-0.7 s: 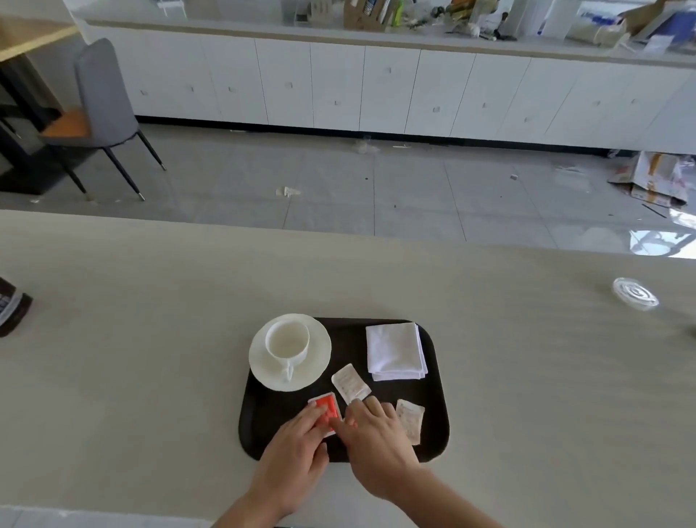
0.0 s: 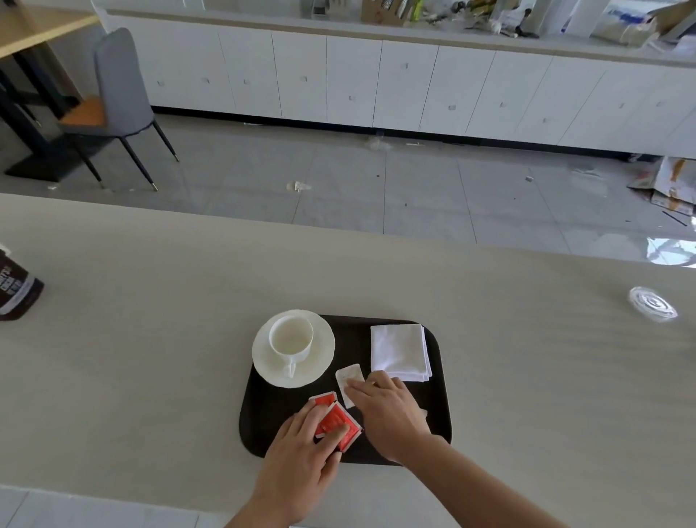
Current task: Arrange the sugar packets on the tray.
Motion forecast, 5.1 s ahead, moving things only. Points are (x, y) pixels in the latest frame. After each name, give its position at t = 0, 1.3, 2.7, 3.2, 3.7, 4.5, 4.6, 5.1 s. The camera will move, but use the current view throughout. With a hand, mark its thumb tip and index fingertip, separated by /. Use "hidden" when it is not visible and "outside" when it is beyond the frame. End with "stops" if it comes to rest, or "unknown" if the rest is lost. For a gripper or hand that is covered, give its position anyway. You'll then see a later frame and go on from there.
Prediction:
red sugar packet: (323, 407) (323, 421) (347, 425) (354, 427) (365, 427) stops
red sugar packet: (339, 427) (344, 424) (354, 436) (356, 432) (367, 432) hidden hidden hidden
white and brown sugar packet: (350, 384) (405, 406) (405, 406) (405, 406) (405, 406) (391, 421) (397, 422) (401, 424)
left hand: (339, 465)/(347, 431) (325, 415)/(317, 387) (336, 428)/(337, 410) (340, 418)/(333, 401) (354, 426)/(362, 409) (366, 444)/(369, 428) stops
right hand: (360, 412)/(344, 387) (354, 416)/(355, 417) (363, 423)/(368, 422) (362, 418)/(369, 421) (371, 424)/(377, 417) (392, 414)/(384, 405) (395, 404)/(395, 406) (427, 426)/(420, 406)

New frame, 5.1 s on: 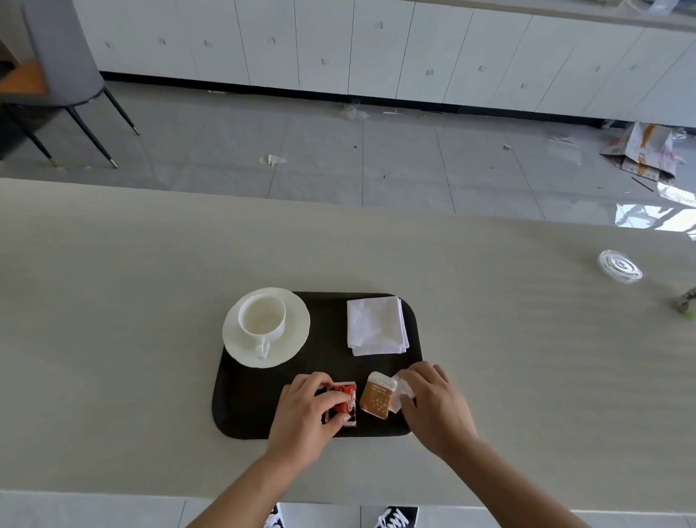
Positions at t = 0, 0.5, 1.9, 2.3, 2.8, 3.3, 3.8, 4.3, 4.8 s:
right hand: (405, 397)/(397, 378) (413, 380)/(409, 372) (385, 384)/(380, 372) (374, 380)/(370, 379) (380, 394)/(372, 375) (378, 398)/(375, 375) (376, 400)/(374, 368) (374, 402)/(373, 373) (373, 395)/(374, 368)

